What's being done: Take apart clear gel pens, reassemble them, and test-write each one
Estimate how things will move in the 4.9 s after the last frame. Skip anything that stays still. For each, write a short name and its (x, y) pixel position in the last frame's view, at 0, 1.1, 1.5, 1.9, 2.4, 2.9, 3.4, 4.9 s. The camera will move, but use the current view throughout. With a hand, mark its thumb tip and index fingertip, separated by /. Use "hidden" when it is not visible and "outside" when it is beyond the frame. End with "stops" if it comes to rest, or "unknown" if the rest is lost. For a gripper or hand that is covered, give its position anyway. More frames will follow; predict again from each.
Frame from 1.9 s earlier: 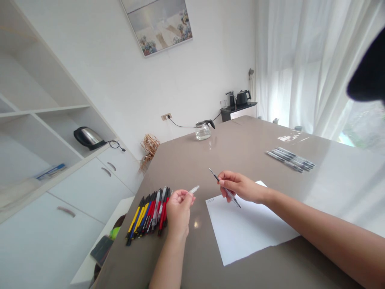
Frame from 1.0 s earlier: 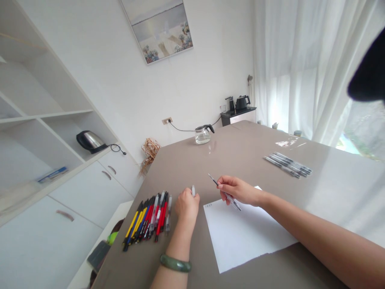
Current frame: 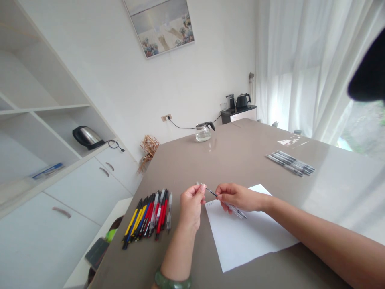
clear pen barrel: (235, 210) (244, 190) (243, 191) (220, 208) (217, 205) (204, 200) (205, 201) (217, 196)
black gel ink refill: (214, 194) (226, 172) (225, 172) (219, 182) (224, 173) (217, 182) stops
black pen click button: (245, 217) (252, 200) (252, 200) (221, 221) (217, 220) (207, 215) (208, 215) (225, 192)
left hand: (204, 186)/(206, 187) (212, 187)/(207, 185) (214, 185)/(215, 186) (229, 200)/(231, 203) (223, 205)/(223, 201) (208, 195)/(210, 194) (209, 196)/(211, 194) (210, 195)/(215, 192)
right hand: (222, 198)/(222, 202) (232, 176)/(232, 181) (230, 176)/(231, 180) (220, 188)/(223, 190) (226, 169)/(228, 177) (216, 178)/(219, 180) (214, 179)/(219, 179) (225, 187)/(225, 190)

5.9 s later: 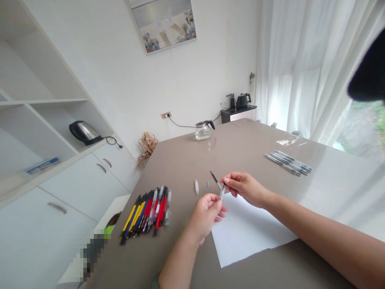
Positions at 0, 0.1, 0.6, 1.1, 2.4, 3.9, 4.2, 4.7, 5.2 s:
clear pen barrel: (221, 196) (221, 198) (215, 194) (210, 192) (219, 183) (224, 191) (219, 187) (221, 188) (218, 186)
black pen click button: (224, 185) (225, 187) (228, 176) (220, 174) (223, 176) stops
small translucent pen click cam: hidden hidden hidden hidden hidden (224, 184) (232, 169) (231, 173) (231, 172)
left hand: (222, 200)/(223, 200) (226, 204)/(225, 198) (221, 201)/(218, 193) (216, 200)/(214, 192) (206, 189)/(215, 192) (223, 195)/(222, 197) (220, 192)/(219, 194) stops
right hand: (226, 180)/(223, 184) (226, 182)/(223, 187) (228, 172)/(226, 175) (221, 175)/(222, 176) (228, 179)/(228, 181) (227, 182)/(224, 185) (236, 172)/(233, 173) (234, 173)/(234, 174) (233, 171)/(234, 172)

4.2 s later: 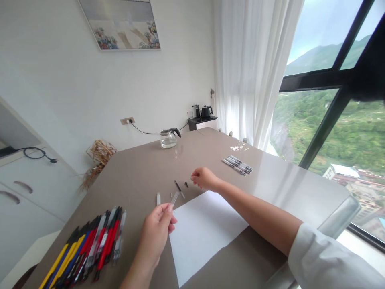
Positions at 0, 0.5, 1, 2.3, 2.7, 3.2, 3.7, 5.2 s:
clear pen barrel: (174, 200) (176, 200) (173, 199) (199, 174) (199, 176) (203, 176) stops
left hand: (174, 206)/(176, 207) (175, 207)/(176, 207) (174, 206)/(175, 207) (161, 208)/(166, 206) (160, 208)/(165, 205) (184, 222)/(186, 215) (191, 236)/(192, 218) (190, 236)/(191, 219)
right hand: (194, 180)/(193, 182) (194, 182)/(195, 182) (193, 179)/(194, 180) (200, 175)/(203, 178) (201, 176)/(203, 177) (191, 220)/(197, 217) (193, 221)/(200, 219) (194, 220)/(200, 218)

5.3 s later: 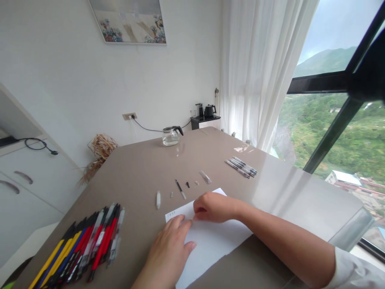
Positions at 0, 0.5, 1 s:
right hand: (197, 216)/(201, 216) (205, 178)/(209, 179) (204, 178)/(208, 179)

